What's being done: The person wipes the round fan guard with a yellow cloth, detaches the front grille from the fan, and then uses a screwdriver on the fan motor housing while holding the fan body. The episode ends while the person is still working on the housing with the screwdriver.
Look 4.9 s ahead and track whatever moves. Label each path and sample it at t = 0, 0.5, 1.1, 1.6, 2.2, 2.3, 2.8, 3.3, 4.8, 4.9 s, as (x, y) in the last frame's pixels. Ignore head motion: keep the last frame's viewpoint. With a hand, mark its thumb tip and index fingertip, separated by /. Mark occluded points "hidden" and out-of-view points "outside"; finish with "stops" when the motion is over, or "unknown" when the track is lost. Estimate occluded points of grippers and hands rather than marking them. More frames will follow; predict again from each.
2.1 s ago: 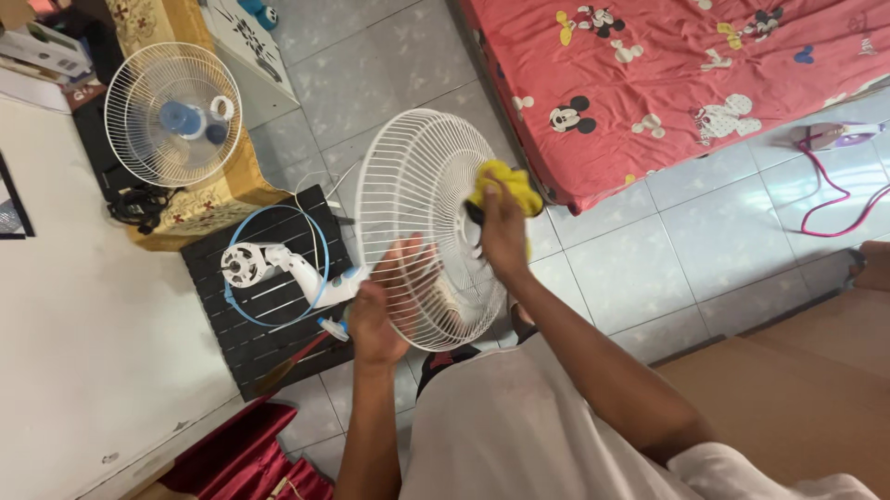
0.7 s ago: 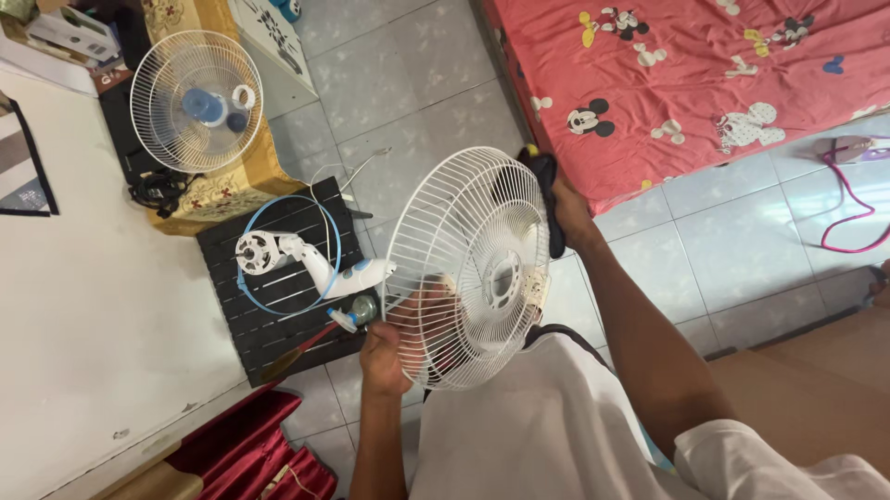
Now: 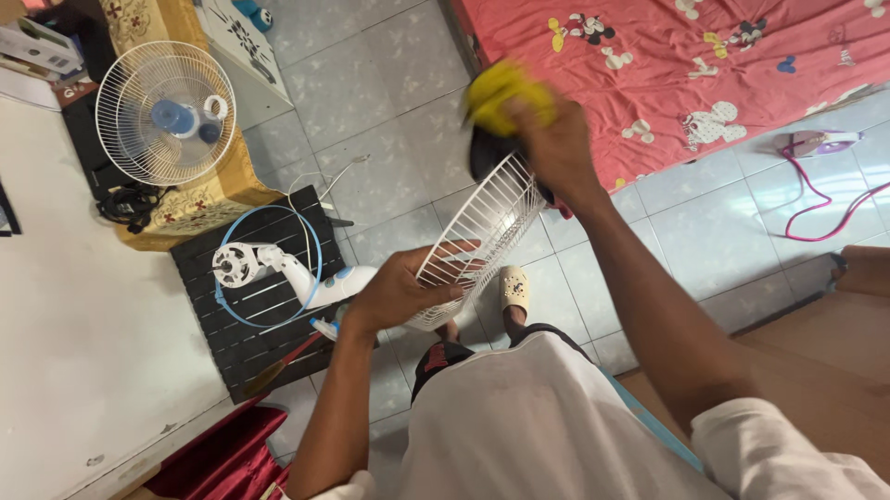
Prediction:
white wire fan guard with open hub: (480, 239) (462, 251) (439, 216) (448, 217) (436, 231) (422, 230) (418, 237) (385, 219) (435, 266) (442, 251)
yellow and black cloth: (503, 111) (493, 138) (507, 251) (413, 243) (472, 204) (441, 243) (510, 182) (511, 205) (424, 174) (405, 229)
left hand: (457, 292)/(469, 247) (450, 304)/(451, 261) (343, 288)/(379, 248) (355, 269)/(386, 251) (345, 291)/(373, 257) (326, 289)/(352, 255) (332, 294)/(356, 267) (283, 311)/(303, 270) (417, 302)/(414, 261) (413, 296)/(392, 255)
right hand: (515, 103)/(508, 101) (496, 185)/(511, 150) (530, 262)/(521, 260) (432, 309)/(409, 272) (447, 227)/(456, 200) (434, 289)/(431, 259) (510, 192)/(496, 199) (512, 208)/(496, 206) (410, 249)/(391, 204) (403, 314)/(368, 278)

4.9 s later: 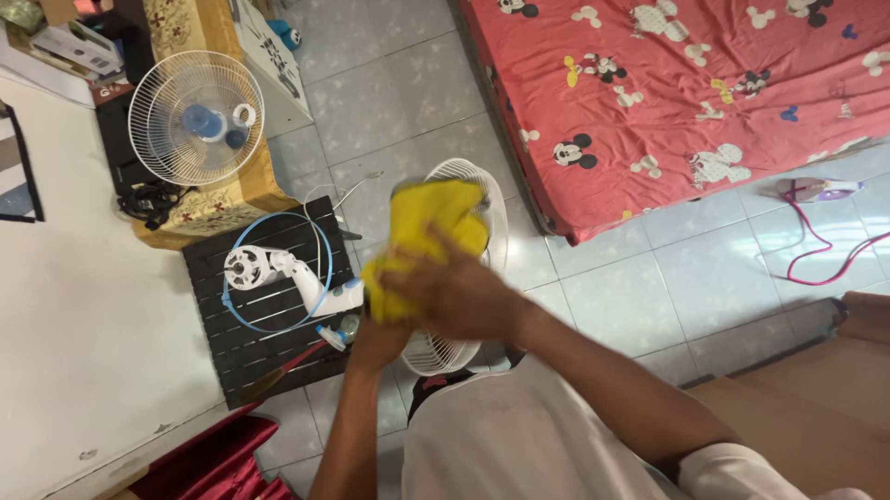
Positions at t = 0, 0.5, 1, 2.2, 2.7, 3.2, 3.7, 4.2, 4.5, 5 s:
white wire fan guard with open hub: (459, 264) (458, 268) (456, 252) (466, 250) (451, 238) (439, 245) (416, 239) (426, 283) (373, 242) (296, 205)
yellow and black cloth: (428, 239) (491, 173) (475, 220) (474, 222) (441, 254) (459, 177) (512, 199) (443, 160) (475, 190) (365, 262)
left hand: (428, 306)/(411, 265) (446, 301)/(437, 262) (442, 292)/(431, 255) (474, 296)/(465, 260) (444, 282)/(432, 244) (413, 311)/(382, 264) (383, 313)/(354, 270) (415, 333)/(412, 289) (352, 305)/(327, 260) (280, 251)/(249, 221)
right hand: (419, 322)/(390, 283) (496, 180)/(491, 183) (459, 276)/(450, 248) (468, 276)/(470, 255) (448, 289)/(428, 256) (450, 215)/(449, 171) (512, 191)/(507, 176) (425, 188)/(419, 174) (475, 208)/(470, 201) (393, 306)/(374, 284)

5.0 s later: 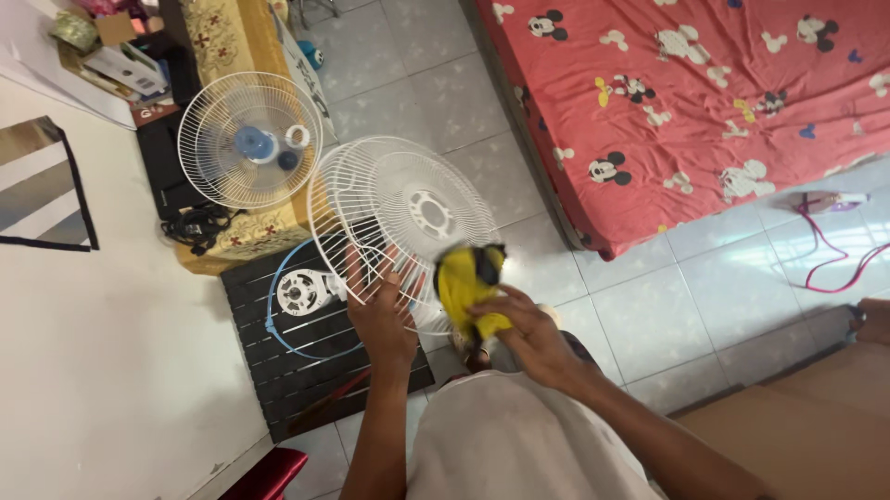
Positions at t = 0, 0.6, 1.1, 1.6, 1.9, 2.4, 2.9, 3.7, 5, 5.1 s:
white wire fan guard with open hub: (409, 232) (355, 181) (329, 146) (281, 156) (251, 143) (240, 140) (241, 132) stops
yellow and black cloth: (470, 287) (480, 251) (464, 196) (430, 167) (377, 161) (350, 151) (367, 153) (433, 240) (472, 285) (498, 287)
thin blue plastic ring: (320, 297) (320, 297) (320, 297) (320, 297) (320, 297) (320, 297) (320, 297) (320, 297) (340, 276) (368, 258)
left hand: (395, 279)/(354, 248) (404, 278)/(436, 235) (341, 241)/(321, 245) (308, 239)/(301, 238) (275, 213)/(273, 213) (265, 203)/(255, 209) (280, 202)/(265, 225) (346, 348)/(346, 354) (320, 373)/(319, 355) (343, 341)/(346, 327)
right hand: (503, 332)/(481, 310) (449, 199)/(442, 178) (440, 157)/(422, 145) (379, 156)/(371, 142) (334, 139)/(333, 129) (312, 135)/(315, 125) (329, 140)/(332, 128) (390, 252)/(396, 253) (443, 260)/(434, 249) (475, 262)/(466, 252)

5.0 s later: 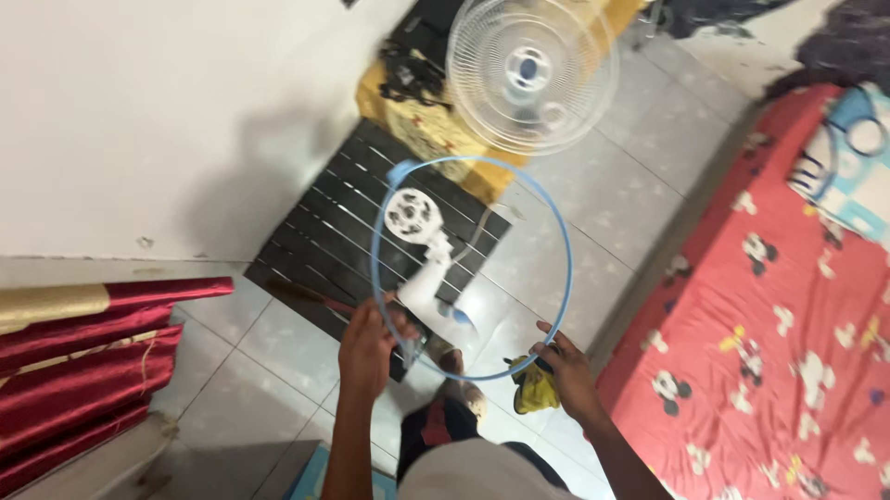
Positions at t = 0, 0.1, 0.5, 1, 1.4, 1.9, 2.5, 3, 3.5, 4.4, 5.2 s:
yellow and black cloth: (535, 386) (549, 411) (600, 494) outside outside (630, 495) (620, 497) outside outside outside outside
thin blue plastic ring: (473, 268) (508, 284) (622, 445) outside (644, 479) (654, 466) outside outside outside outside outside
left hand: (375, 316)/(388, 300) (420, 317)/(430, 307) (600, 460)/(610, 450) outside outside/(577, 494) outside/(609, 494) outside outside outside outside outside
right hand: (539, 344)/(538, 323) (558, 376)/(555, 355) (634, 470)/(628, 454) outside outside outside outside/(638, 472) outside outside outside outside

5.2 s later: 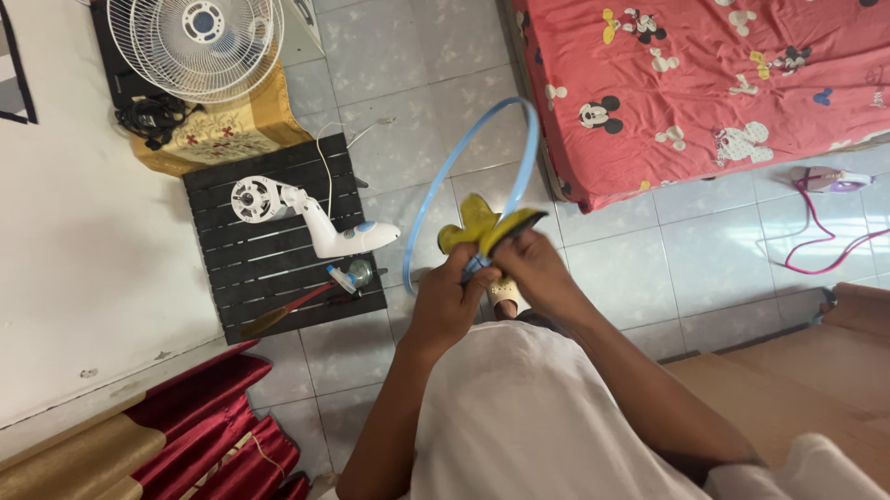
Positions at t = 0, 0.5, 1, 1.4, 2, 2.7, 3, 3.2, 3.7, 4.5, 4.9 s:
yellow and black cloth: (487, 229) (495, 238) (492, 227) (500, 232) (505, 236) (505, 236) (498, 211) (511, 207) (501, 200) (500, 208) (475, 220)
thin blue plastic ring: (470, 199) (436, 204) (460, 218) (502, 240) (507, 192) (515, 183) (500, 177) (514, 175) (522, 156) (503, 176) (482, 181)
left hand: (496, 268)/(480, 257) (489, 278)/(479, 251) (494, 271)/(486, 247) (489, 283)/(488, 233) (490, 270)/(491, 249) (498, 281)/(508, 271) (500, 267)/(503, 263) (504, 263)/(509, 257) (503, 249)/(506, 242) (500, 272)/(506, 270) (498, 265)/(501, 260)
right hand: (498, 254)/(488, 258) (489, 264)/(482, 265) (499, 234)/(500, 245) (504, 271)/(494, 255) (507, 245)/(499, 245) (527, 193)/(516, 207) (513, 230)/(510, 227) (530, 192)/(521, 200) (520, 201)/(519, 198) (516, 187)/(510, 194) (494, 221)/(490, 215)

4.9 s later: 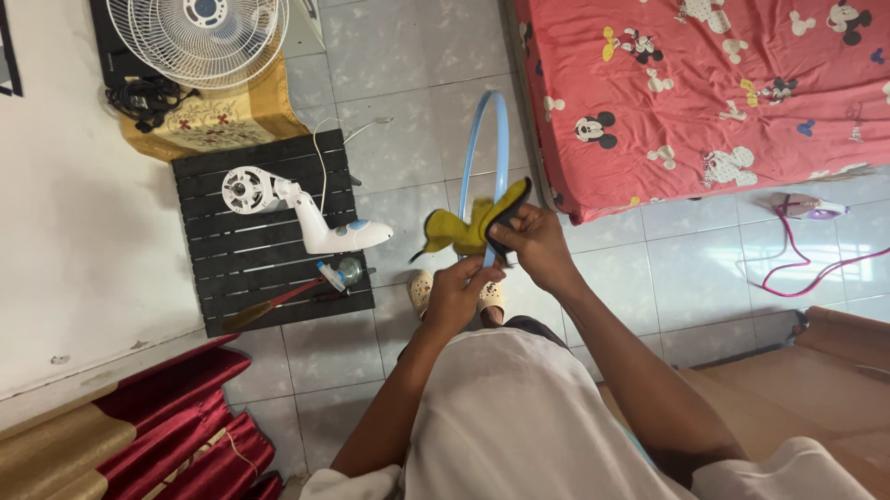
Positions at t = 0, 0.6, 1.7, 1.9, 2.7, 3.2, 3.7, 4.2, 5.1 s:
yellow and black cloth: (476, 226) (477, 210) (456, 211) (474, 216) (484, 212) (503, 200) (486, 203) (502, 195) (497, 215)
thin blue plastic ring: (484, 187) (483, 181) (482, 191) (446, 180) (491, 178) (487, 197) (479, 182) (485, 180) (476, 187)
left hand: (495, 273)/(498, 268) (487, 281)/(492, 282) (477, 278)/(483, 283) (478, 274)/(485, 272) (472, 266)/(476, 260) (496, 293)/(500, 268) (485, 276)/(485, 263) (476, 284)/(481, 280) (492, 283)/(501, 277)
right hand: (494, 229)/(490, 222) (490, 208)/(488, 207) (473, 203)/(472, 210) (473, 205)/(469, 214) (478, 212)/(481, 208) (502, 185)/(500, 193) (494, 214)/(495, 203) (497, 203)/(498, 203) (511, 183)/(503, 200)

